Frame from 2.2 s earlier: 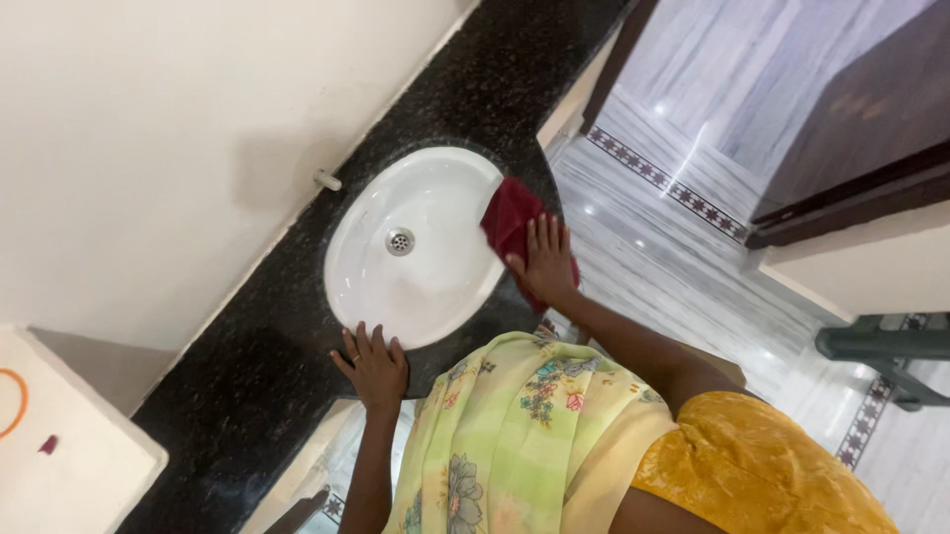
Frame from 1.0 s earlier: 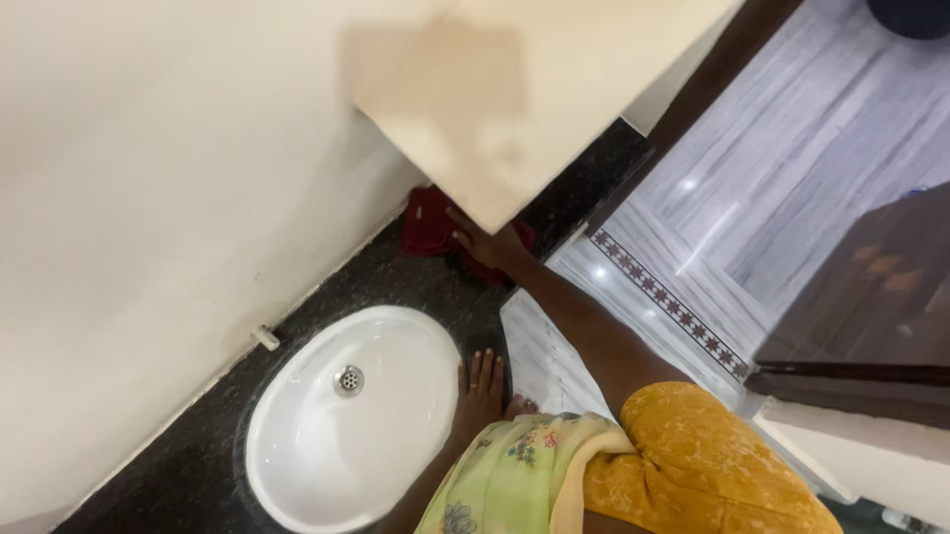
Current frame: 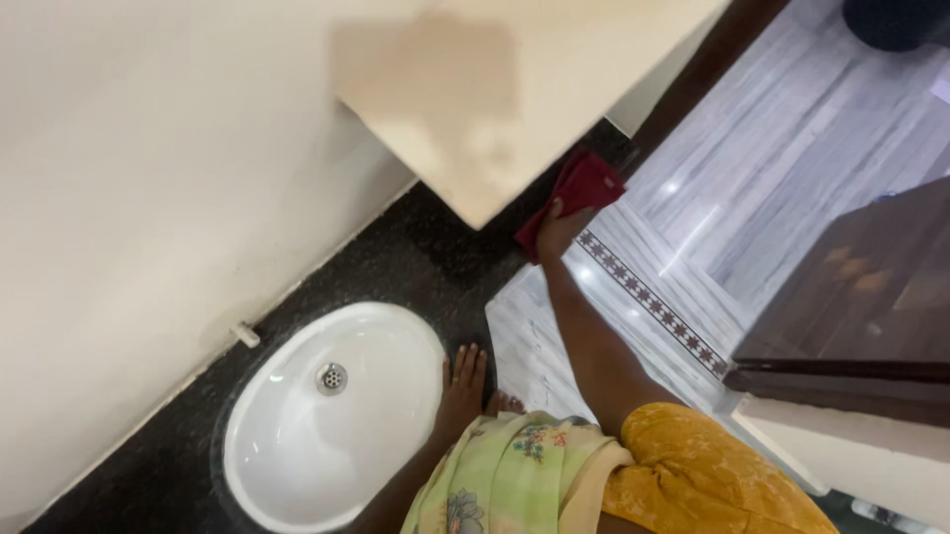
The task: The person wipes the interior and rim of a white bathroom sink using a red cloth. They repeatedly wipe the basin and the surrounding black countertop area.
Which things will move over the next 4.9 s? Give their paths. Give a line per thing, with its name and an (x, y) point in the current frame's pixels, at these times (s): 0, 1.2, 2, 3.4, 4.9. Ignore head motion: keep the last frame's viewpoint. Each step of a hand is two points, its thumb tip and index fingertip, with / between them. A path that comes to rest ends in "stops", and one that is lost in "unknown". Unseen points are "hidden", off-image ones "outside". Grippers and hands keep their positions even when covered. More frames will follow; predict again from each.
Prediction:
dark red cloth: (573, 199) (436, 501) outside outside (221, 518)
left hand: (499, 393)/(478, 352) outside/(380, 522) outside outside (260, 517)/(221, 509)
right hand: (560, 189)/(601, 196) (436, 479)/(448, 473) outside/(338, 507) outside/(298, 524) (387, 506)/(374, 479)

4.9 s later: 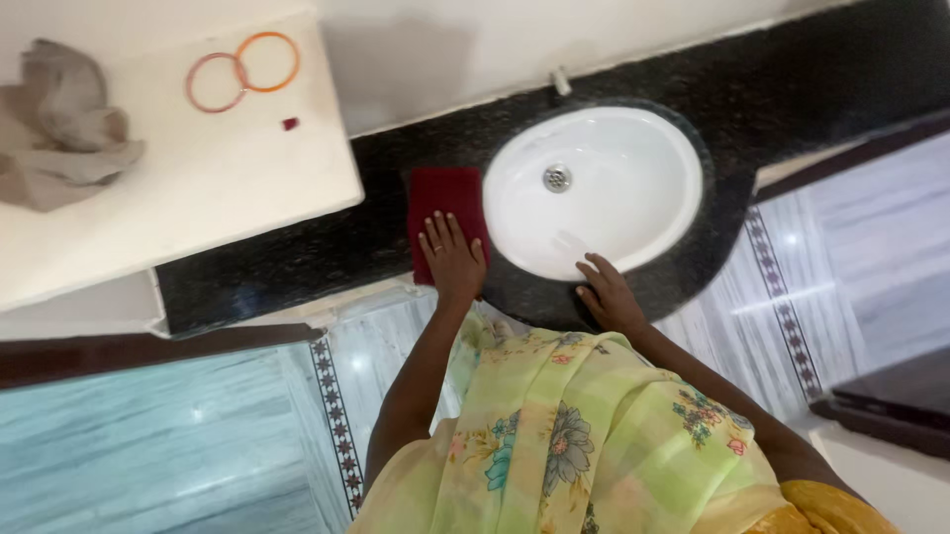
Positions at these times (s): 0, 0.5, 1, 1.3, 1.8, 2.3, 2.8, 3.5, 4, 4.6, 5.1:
dark red cloth: (447, 220) (548, 268) (595, 281) (626, 267) (614, 285) (689, 253) (709, 168) (682, 211) (589, 264) (573, 269) (650, 239)
left hand: (476, 237)/(447, 214) (560, 305)/(567, 284) (567, 314)/(587, 292) (620, 286)/(634, 257) (596, 319)/(616, 293) (697, 281)/(702, 246) (719, 193)/(717, 151) (684, 238)/(690, 200) (564, 283)/(585, 262) (554, 305)/(567, 271) (638, 272)/(651, 237)
right hand: (579, 291)/(579, 265) (555, 270)/(551, 245) (595, 304)/(607, 280) (633, 269)/(651, 249) (611, 306)/(631, 289) (687, 263)/(693, 235) (697, 157)/(707, 133) (684, 213)/(700, 187) (587, 288)/(600, 262) (581, 293)/(584, 265) (656, 252)/(664, 226)

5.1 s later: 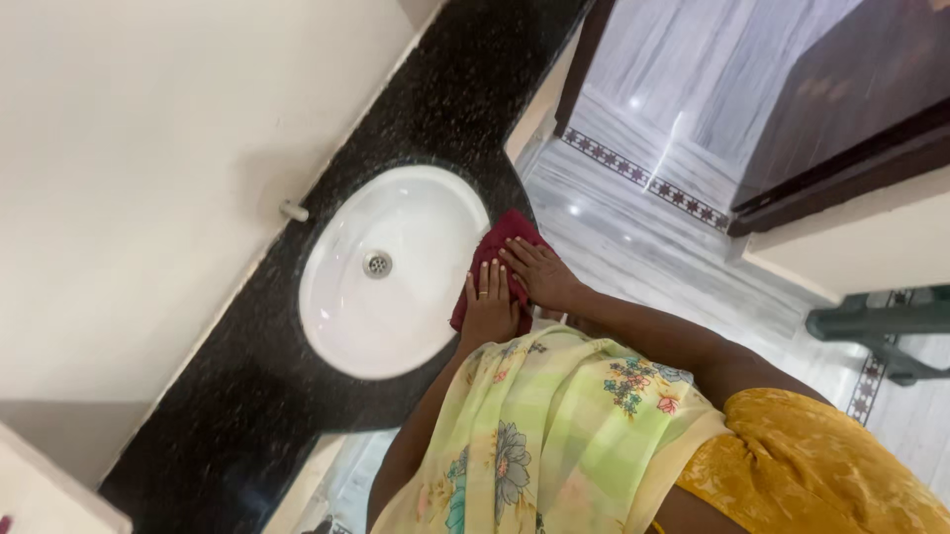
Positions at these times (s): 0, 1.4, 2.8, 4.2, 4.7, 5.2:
dark red cloth: (502, 270) hidden (537, 3) (501, 238) (434, 356) (421, 371)
left hand: (516, 303)/(501, 268) (471, 113)/(445, 108) (472, 117)/(442, 103) (501, 274)/(512, 259) (399, 376)/(399, 356) (439, 356)/(398, 360)
right hand: (515, 277)/(502, 251) outside (544, 0)/outside (527, 269)/(524, 232) (486, 374)/(466, 346) (484, 376)/(471, 369)

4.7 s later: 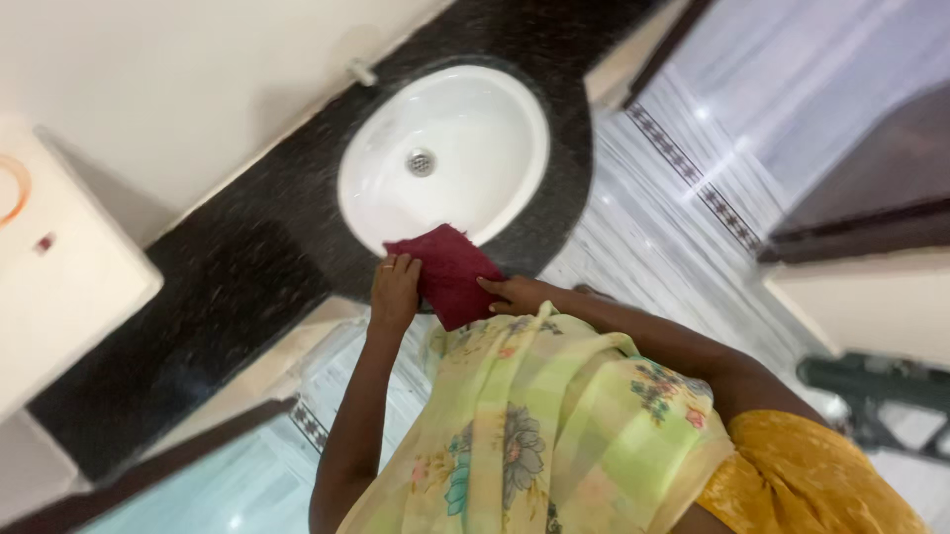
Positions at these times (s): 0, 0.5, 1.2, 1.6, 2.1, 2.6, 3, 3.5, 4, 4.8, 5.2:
dark red cloth: (448, 273) (434, 280) (331, 230) (355, 152) (372, 131) (262, 237) (283, 268) (457, 270) (541, 229) (546, 214) (580, 152)
left hand: (409, 279)/(416, 260) (458, 271)/(415, 262) (363, 220)/(298, 215) (374, 152)/(352, 118) (393, 135)/(377, 97) (264, 222)/(224, 209) (299, 257)/(257, 249) (485, 295)/(470, 257) (561, 251)/(553, 208) (552, 247)/(544, 208) (592, 172)/(578, 133)
right hand: (492, 306)/(480, 276) (492, 306)/(480, 296) (507, 286)/(491, 261) (507, 287)/(488, 256) (509, 280)/(490, 251) (504, 274)/(494, 245) (498, 265)/(487, 236) (523, 254)/(521, 225) (563, 240)/(572, 220) (546, 204)/(567, 179) (580, 128)/(594, 99)

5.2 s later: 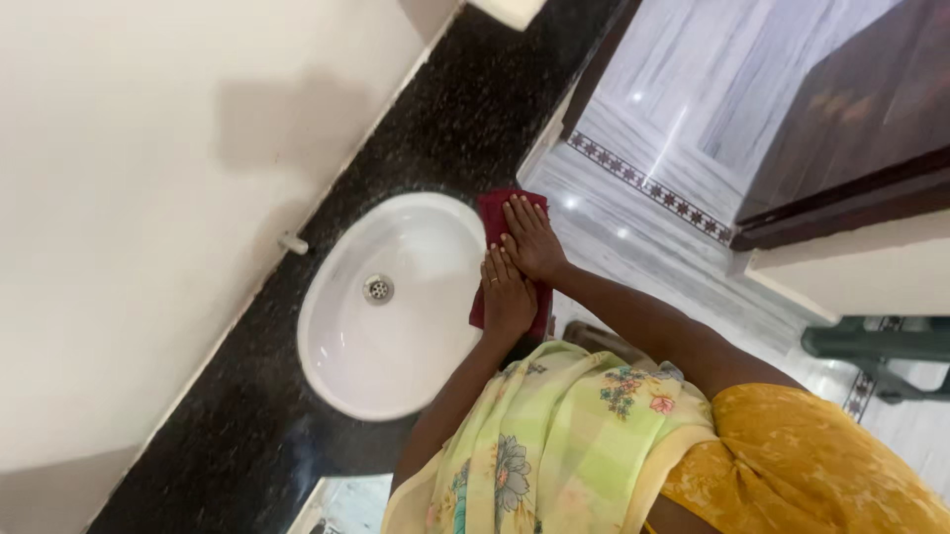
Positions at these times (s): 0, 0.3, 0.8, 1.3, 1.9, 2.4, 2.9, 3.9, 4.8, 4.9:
dark red cloth: (511, 261) (482, 186) (480, 128) (559, 73) (499, 149) (521, 272) (476, 375) (323, 332) (470, 223) (474, 241)
left hand: (529, 279)/(502, 247) (505, 200)/(466, 181) (468, 159)/(438, 144) (463, 166)/(429, 151) (462, 173)/(431, 156) (522, 346)/(513, 318) (447, 416)/(429, 396) (421, 407)/(379, 406) (448, 375)/(417, 361) (479, 363)/(449, 341)
right hand: (503, 237)/(508, 204) (463, 172)/(455, 138) (458, 87)/(444, 59) outside (484, 135)/(488, 101) (509, 280)/(499, 247) (470, 419)/(448, 377) (306, 344)/(275, 327) (488, 233)/(492, 190) (512, 258)/(513, 246)

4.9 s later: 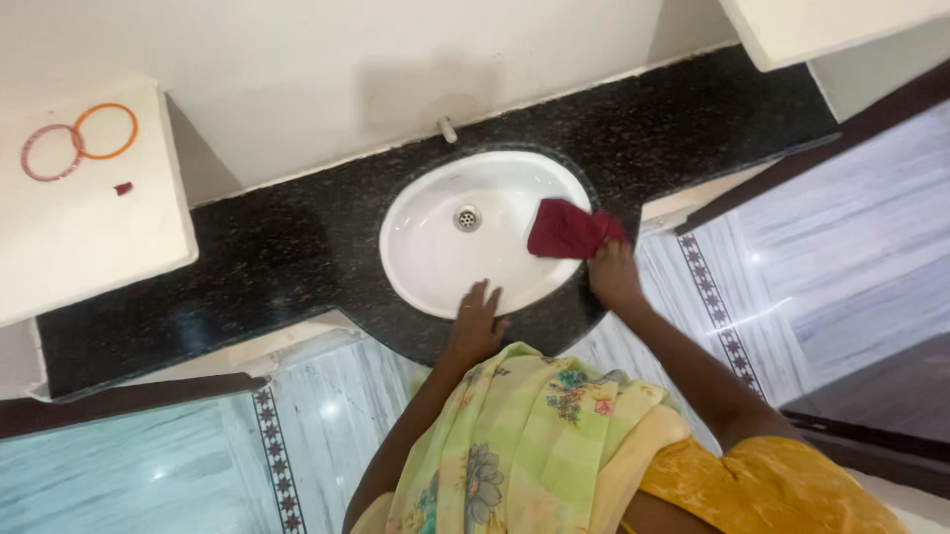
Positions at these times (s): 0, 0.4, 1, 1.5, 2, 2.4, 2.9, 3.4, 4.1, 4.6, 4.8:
dark red cloth: (573, 231) (505, 314) (342, 287) (341, 294) (186, 307) (265, 260) (357, 206) (343, 263) (111, 349) (219, 320) (278, 300)
left hand: (507, 323)/(497, 287) (482, 331)/(489, 304) (293, 314)/(294, 290) (372, 301)/(346, 278) (194, 280)/(154, 268) (123, 268)/(85, 257) (352, 214)/(328, 186) (331, 278)/(320, 245) (87, 356)/(50, 349) (198, 344)/(173, 328) (259, 325)/(243, 303)
right hand: (592, 267)/(600, 260) (512, 336)/(510, 336) (415, 273)/(393, 265) (395, 336)/(390, 319) (382, 321)/(372, 299) (397, 325)/(375, 296) (408, 318)/(388, 290) (405, 327)/(388, 302) (174, 356)/(143, 338) (286, 340)/(264, 325) (337, 337)/(318, 320)

